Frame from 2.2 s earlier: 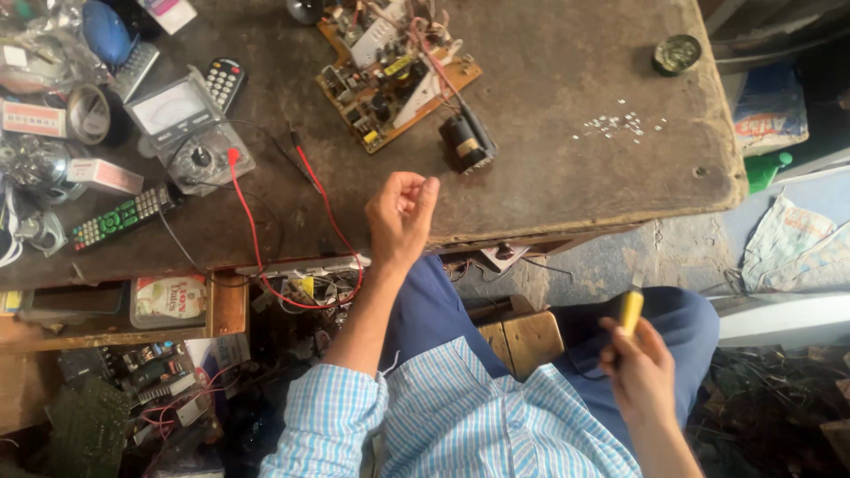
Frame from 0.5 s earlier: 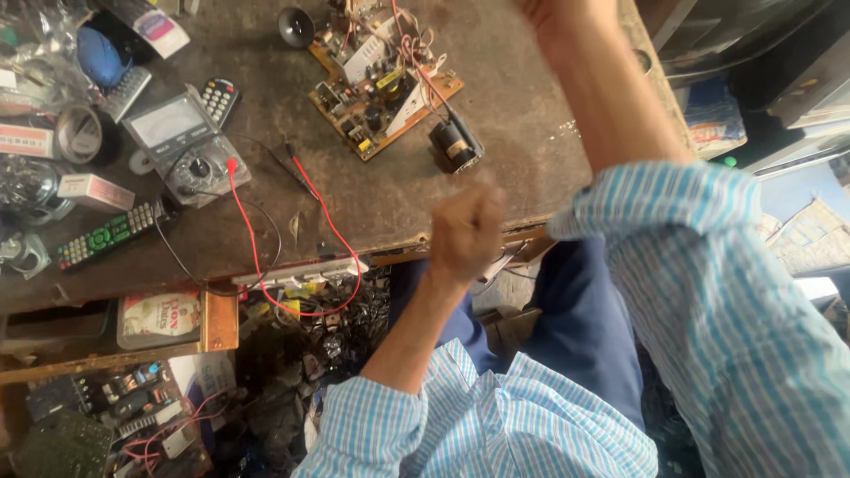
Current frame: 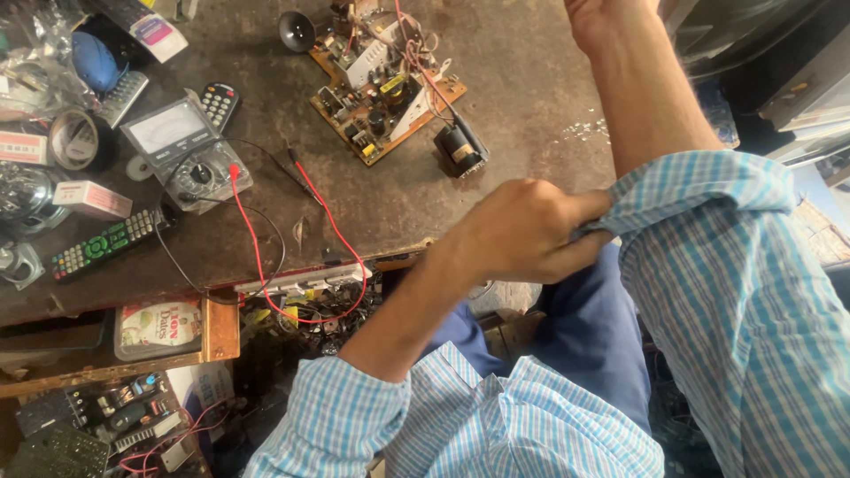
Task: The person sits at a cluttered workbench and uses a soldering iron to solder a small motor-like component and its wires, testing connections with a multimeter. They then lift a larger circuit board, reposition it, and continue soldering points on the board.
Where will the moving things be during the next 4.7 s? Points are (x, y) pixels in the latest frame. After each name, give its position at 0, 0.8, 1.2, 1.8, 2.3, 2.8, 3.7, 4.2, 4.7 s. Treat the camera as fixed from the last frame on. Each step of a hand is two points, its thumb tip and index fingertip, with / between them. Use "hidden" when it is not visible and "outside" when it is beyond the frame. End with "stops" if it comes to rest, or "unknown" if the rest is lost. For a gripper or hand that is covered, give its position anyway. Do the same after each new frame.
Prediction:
black flyback transformer with wires: (461, 146) (465, 142) (463, 145) (494, 116) (537, 123) (478, 135) (471, 203) (467, 228) (456, 214)
large circuit board: (382, 82) (382, 82) (386, 68) (402, 90) (401, 107) (401, 106) (420, 125) stops
left hand: (609, 241)/(604, 220) (438, 116)/(430, 116) (407, 89)/(411, 71) (371, 129)/(387, 108) (365, 141)/(369, 125) (392, 154)/(387, 125) (454, 198)/(425, 167) (478, 213)/(454, 200) (488, 202)/(455, 187)

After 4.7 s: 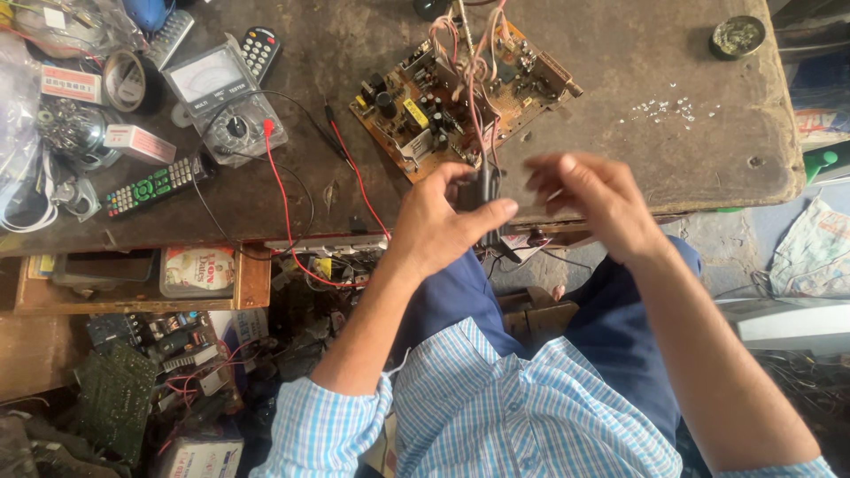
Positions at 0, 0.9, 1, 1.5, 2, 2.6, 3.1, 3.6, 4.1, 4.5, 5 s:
black flyback transformer with wires: (483, 202) (449, 142) (459, 147) (462, 126) (458, 131) (463, 133) (454, 138) (440, 146) (442, 139) (459, 125) (469, 134)
left hand: (509, 207)/(479, 181) (481, 131)/(480, 105) (493, 149)/(481, 100) (476, 146)/(481, 71) (464, 151)/(474, 87) (482, 142)/(474, 121) (481, 143)/(463, 121) (457, 145)/(437, 126) (422, 152)/(400, 128) (404, 147)/(375, 109) (432, 278)/(415, 268)
right hand: (568, 162)/(537, 168) (540, 143)/(553, 85) (520, 141)/(527, 73) (519, 141)/(513, 83) (521, 142)/(514, 86) (522, 144)/(513, 86) (520, 137)/(525, 90) (400, 477)/(365, 472) (330, 452)/(311, 434) (433, 302)/(441, 283) (641, 265)/(663, 243)

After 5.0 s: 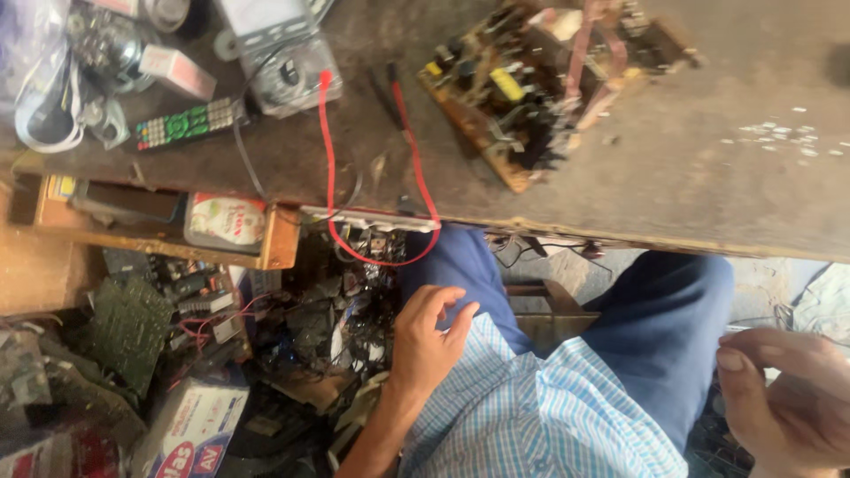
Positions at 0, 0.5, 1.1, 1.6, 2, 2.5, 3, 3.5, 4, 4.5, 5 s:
black flyback transformer with wires: (545, 142) (545, 142) (533, 141) (533, 136) (545, 141) (576, 138) (588, 139) (621, 158) (617, 157) (605, 152) (618, 140)
large circuit board: (547, 82) (547, 82) (534, 78) (534, 83) (538, 85) (542, 88) (547, 96) (558, 97) (557, 106) (559, 107) (553, 110)
left hand: (477, 302)/(461, 288) (488, 154)/(512, 110) (454, 143)/(463, 99) (450, 147)/(459, 105) (457, 152)/(468, 104) (476, 167)/(482, 111) (495, 180)/(503, 118) (502, 185)/(515, 133) (506, 193)/(518, 140) (512, 194)/(524, 142) (521, 191)/(535, 128)
right hand: (728, 350)/(764, 336) (745, 424)/(776, 409) (548, 158)/(611, 92) (520, 156)/(563, 101) (532, 161)/(576, 95) (555, 141)/(602, 71) (570, 135)/(637, 76) (607, 156)/(665, 60) (596, 137)/(665, 85) (580, 132)/(660, 81) (613, 148)/(637, 97)

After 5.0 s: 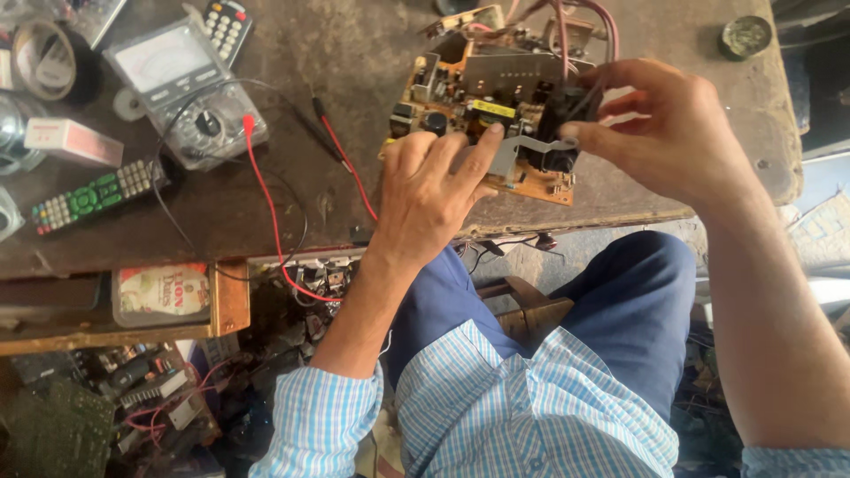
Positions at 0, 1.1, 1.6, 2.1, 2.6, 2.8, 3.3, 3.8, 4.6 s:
black flyback transformer with wires: (564, 129) (605, 92) (601, 98) (597, 104) (589, 110) (586, 110) (596, 105) (598, 97) (580, 118)
large circuit board: (494, 113) (523, 107) (520, 108) (519, 109) (518, 111) (516, 114) (519, 110) (520, 102) (517, 103)
left hand: (493, 192)/(499, 130) (523, 179)/(516, 102) (529, 185)/(520, 104) (525, 183)/(517, 104) (525, 186)/(516, 106) (523, 189)/(516, 110) (524, 187)/(518, 108) (527, 180)/(519, 98) (524, 179)/(507, 96)
right hand: (572, 135)/(581, 87) (636, 66)/(630, 47) (631, 74)/(625, 52) (622, 80)/(619, 56) (615, 92)/(606, 61) (617, 90)/(610, 65) (628, 81)/(618, 64) (628, 77)/(623, 56) (604, 138)/(605, 85)

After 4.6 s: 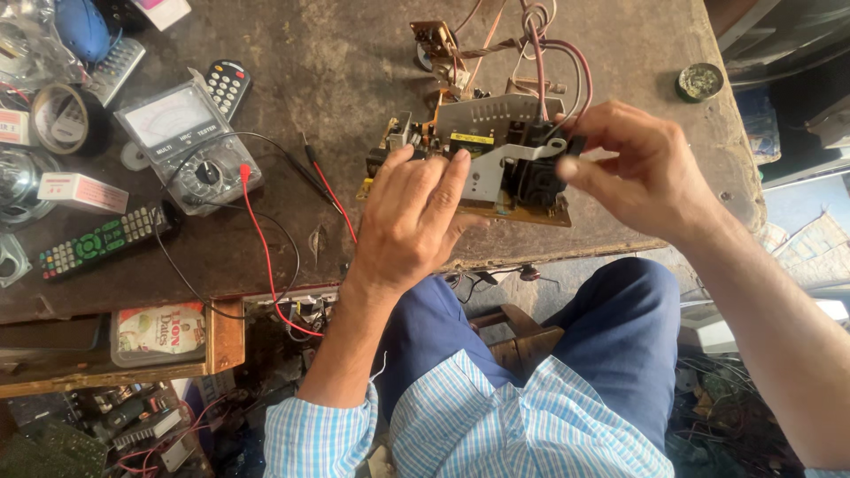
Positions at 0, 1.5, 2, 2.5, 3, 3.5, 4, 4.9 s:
black flyback transformer with wires: (541, 165) (503, 198) (492, 236) (479, 217) outside hidden hidden hidden
large circuit board: (478, 157) (537, 180) (551, 192) (541, 177) (487, 67) (525, 156) (521, 183) (521, 228)
left hand: (491, 223)/(467, 152) (451, 243)/(409, 181) (482, 293)/(453, 247) (459, 266)/(452, 220) (385, 44)/(377, 16) (407, 138)/(423, 143) (404, 166)/(425, 174) (395, 197)/(423, 199)
right hand: (562, 183)/(561, 135) (598, 167)/(639, 81) (604, 179)/(657, 107) (615, 174)/(663, 106) outside (586, 75)/(622, 30) (679, 187)/(681, 193) (525, 309)/(534, 312)

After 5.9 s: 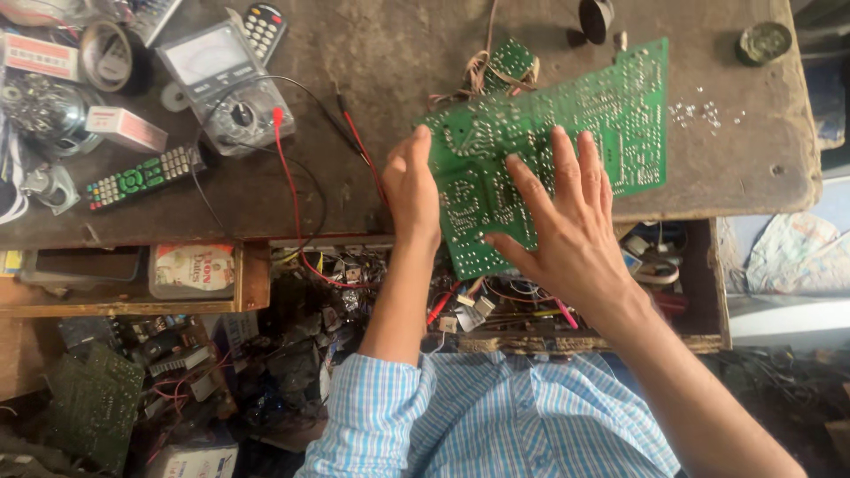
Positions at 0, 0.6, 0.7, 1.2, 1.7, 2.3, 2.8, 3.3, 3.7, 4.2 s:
large circuit board: (545, 153) (534, 146) (538, 145) (537, 141) stops
left hand: (419, 131)/(435, 136) (437, 123)/(437, 117) (450, 128)/(452, 116) (466, 153)/(452, 107) (478, 146)/(468, 108) (474, 150)/(465, 112) (440, 119)/(462, 106) (444, 122)/(463, 110) (461, 129)/(467, 107) (470, 143)/(466, 107)
right hand: (494, 241)/(517, 161) (494, 224)/(487, 154) (495, 222)/(489, 154) (499, 222)/(485, 153) (503, 221)/(489, 152) (502, 227)/(505, 126) (500, 223)/(486, 125) (502, 223)/(478, 123) (504, 218)/(498, 122) (505, 222)/(492, 144)

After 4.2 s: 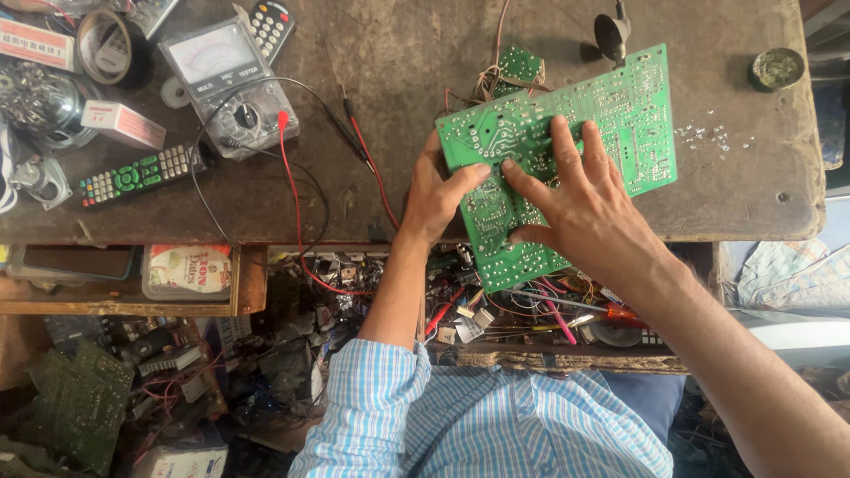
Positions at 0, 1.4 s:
large circuit board: (554, 165) (510, 159)
wooden drawer full of tools: (571, 311) (560, 263)
left hand: (480, 166)/(477, 127) (443, 154)/(437, 122)
right hand: (512, 246)/(502, 168) (525, 260)/(531, 244)

